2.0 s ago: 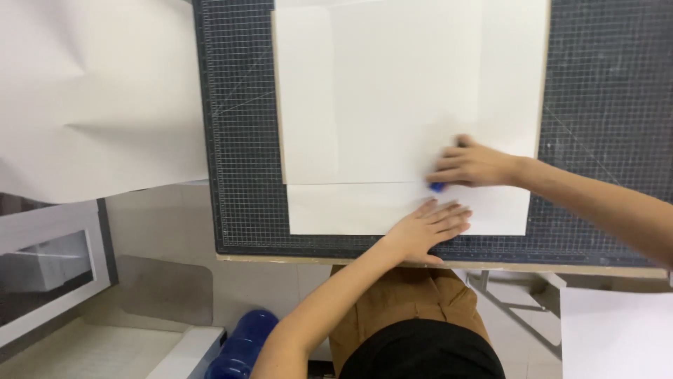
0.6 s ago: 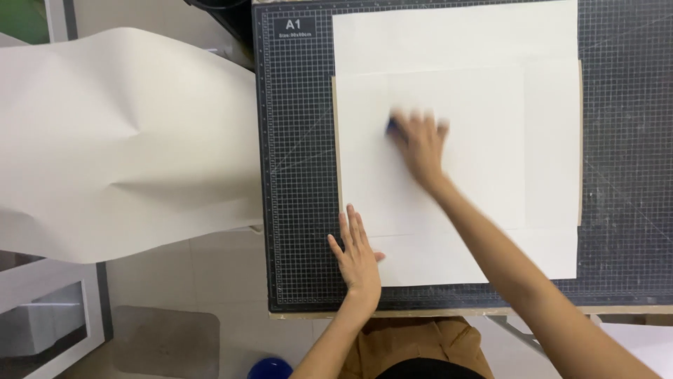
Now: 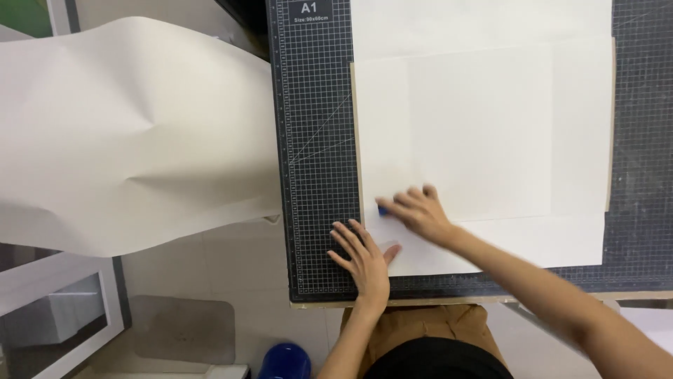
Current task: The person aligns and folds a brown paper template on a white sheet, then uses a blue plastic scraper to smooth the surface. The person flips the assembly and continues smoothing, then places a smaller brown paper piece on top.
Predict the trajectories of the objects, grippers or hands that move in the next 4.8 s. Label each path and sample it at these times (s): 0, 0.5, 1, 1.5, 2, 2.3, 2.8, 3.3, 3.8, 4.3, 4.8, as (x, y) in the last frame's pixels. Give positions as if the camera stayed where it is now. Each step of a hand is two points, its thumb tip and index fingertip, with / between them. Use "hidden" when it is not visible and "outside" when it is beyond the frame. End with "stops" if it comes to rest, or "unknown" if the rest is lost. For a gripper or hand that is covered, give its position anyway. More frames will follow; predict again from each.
blue plastic scraper: (384, 210) (365, 218) (359, 226) (375, 188) (420, 118) (607, 72) (605, 28) (598, 35) (565, 109) (505, 185) (447, 197)
left hand: (401, 243)/(353, 220) (396, 258)/(340, 235) (395, 258)/(343, 229) (390, 269)/(369, 217) (415, 235)/(401, 184) (425, 201)/(412, 143) (424, 201)/(412, 137) (423, 202)/(407, 142) (425, 202)/(416, 142) (426, 199)/(417, 140) (385, 205)/(372, 144)
right hand: (399, 191)/(381, 187) (371, 207)/(356, 198) (382, 204)/(353, 197) (392, 180)/(377, 163) (441, 118)/(444, 93) (586, 77)/(610, 66) (586, 32)/(614, 17) (575, 41)/(605, 22) (557, 120)/(588, 99) (510, 192)/(520, 185) (457, 204)/(472, 189)

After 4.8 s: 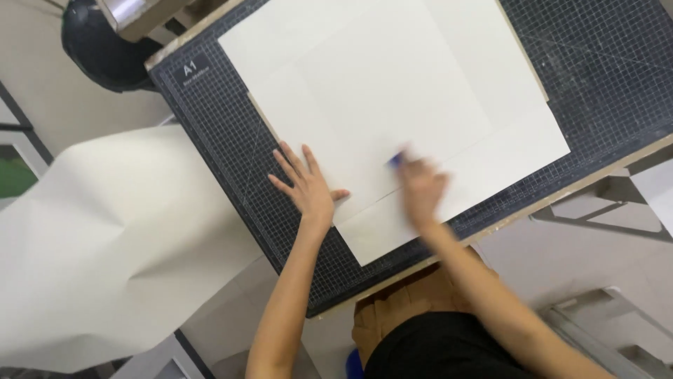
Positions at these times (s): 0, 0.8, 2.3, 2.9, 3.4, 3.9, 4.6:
blue plastic scraper: (396, 160) (416, 158) (299, 67) (369, 194) (363, 186) (306, 87) (303, 164)
left hand: (347, 195)/(304, 149) (314, 181)/(285, 175) (309, 176)/(303, 181) (368, 208)/(334, 190) (369, 208)/(338, 196) (364, 211)/(335, 200) (363, 222)/(325, 208)
right hand: (408, 161)/(413, 142) (408, 165)/(424, 141) (298, 75)/(303, 47) (374, 189)/(360, 182) (371, 173)/(355, 168) (310, 95)/(299, 75) (311, 156)/(294, 155)

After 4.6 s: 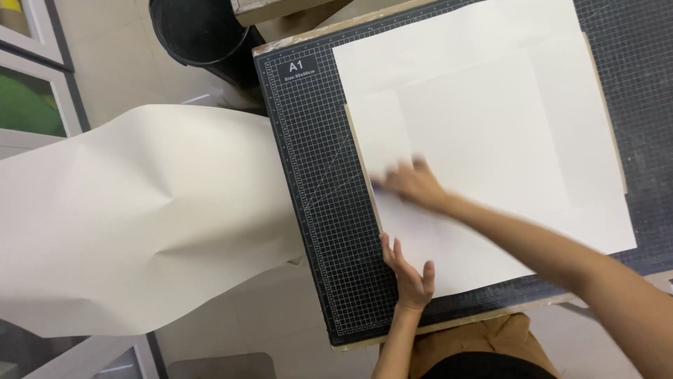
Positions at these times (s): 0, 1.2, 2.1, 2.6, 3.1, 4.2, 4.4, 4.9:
blue plastic scraper: (379, 185) (498, 51) (425, 161) (415, 210) hidden outside stops
left hand: (431, 261)/(395, 236) (435, 256)/(403, 218) (440, 253)/(404, 225) (421, 271)/(375, 241) (417, 280)/(361, 255) (360, 243)/(358, 240) (354, 254)/(353, 253) (363, 206)/(354, 195)
right hand: (389, 180)/(372, 175) (481, 59)/(506, 40) (444, 169)/(444, 155) (431, 223)/(429, 209) (382, 242)/(378, 225) (391, 253)/(384, 230) (407, 241)/(401, 220) (432, 282)/(420, 281)

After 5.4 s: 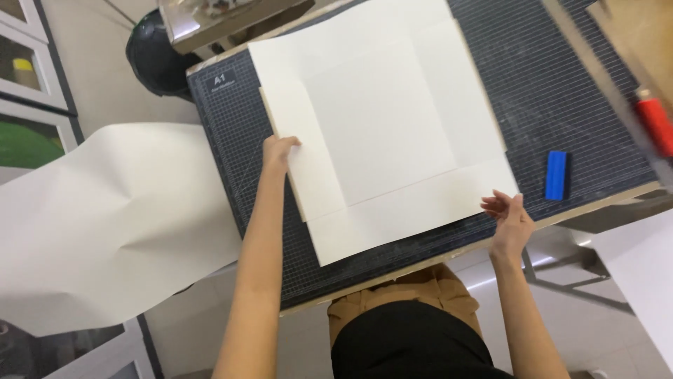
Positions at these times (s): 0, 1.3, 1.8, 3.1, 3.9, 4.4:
loose white paper sheet: (641, 279) (641, 279) (641, 279) outside outside outside
left hand: (306, 140)/(292, 132) (599, 209)/(542, 166) (614, 164)/(554, 156) (651, 244)/(663, 253) outside (633, 223)/(631, 210)
right hand: (522, 194)/(494, 190) (563, 162)/(525, 147) (532, 160)/(515, 143) outside outside (669, 320)/(658, 318)

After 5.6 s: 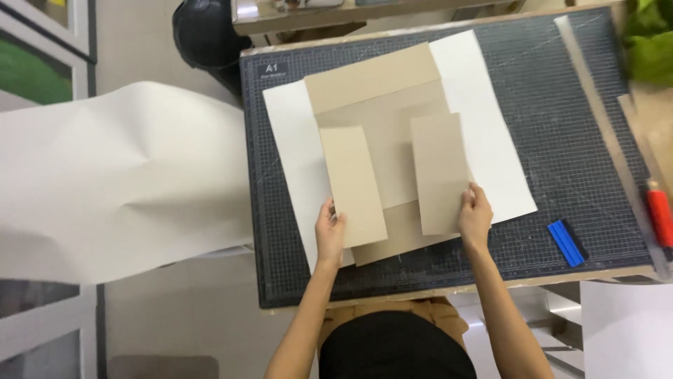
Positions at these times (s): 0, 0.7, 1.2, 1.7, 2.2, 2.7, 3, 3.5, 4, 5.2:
small brown cardboard piece: (352, 186) (376, 180) (379, 181) (377, 180) (377, 181) (375, 182) (373, 180) (374, 177) (374, 177) (380, 183)
small brown cardboard piece: (440, 174) (422, 167) stops
left hand: (345, 212)/(333, 194) (370, 220)/(355, 195) (403, 214)/(366, 184) (403, 213)/(368, 182) (405, 215)/(375, 184) (417, 217)/(377, 182) (417, 218)/(384, 185) (413, 231)/(414, 209) (422, 225)/(409, 204) (383, 223)/(386, 214)
right hand: (464, 189)/(468, 180) (427, 186)/(448, 167) (427, 189)/(448, 168) (427, 189)/(447, 169) (426, 189)/(445, 169) (428, 188)/(448, 169) (429, 188)/(448, 169) (427, 193)/(443, 173) (625, 210)/(648, 204) (432, 216)/(460, 194)

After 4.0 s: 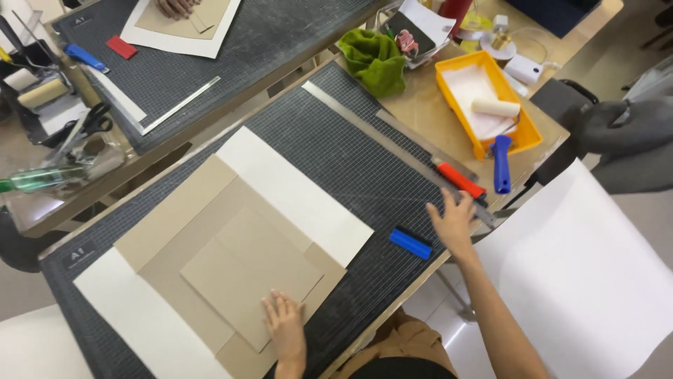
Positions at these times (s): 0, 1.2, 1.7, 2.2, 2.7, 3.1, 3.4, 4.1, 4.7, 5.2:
small brown cardboard piece: (233, 293) (214, 314) (215, 317) (215, 311) (220, 306) (221, 303) (219, 303) (230, 292) stops
small brown cardboard piece: (269, 259) (269, 259) (256, 275) (265, 257) stops
glue roller with blue handle: (502, 148) (502, 148) (502, 148) (502, 148) (502, 148) (502, 148) (502, 148) (502, 148) (517, 145) (514, 144)
left hand: (304, 306)/(283, 294) (237, 350)/(233, 341) (274, 342)/(254, 334) (273, 332)/(236, 319) (281, 323)/(244, 309) (282, 321)/(255, 301) (282, 322)/(258, 300) (290, 315)/(266, 294) (285, 314)/(265, 293) (291, 311)/(270, 292)
right hand: (427, 204)/(441, 188) (294, 301)/(308, 266) (287, 345)/(274, 302) (278, 287)/(291, 263) (278, 286)/(278, 254) (282, 283)/(284, 253) (285, 280)/(287, 252) (410, 199)/(417, 179) (516, 155)/(525, 132) (519, 147)/(524, 127)

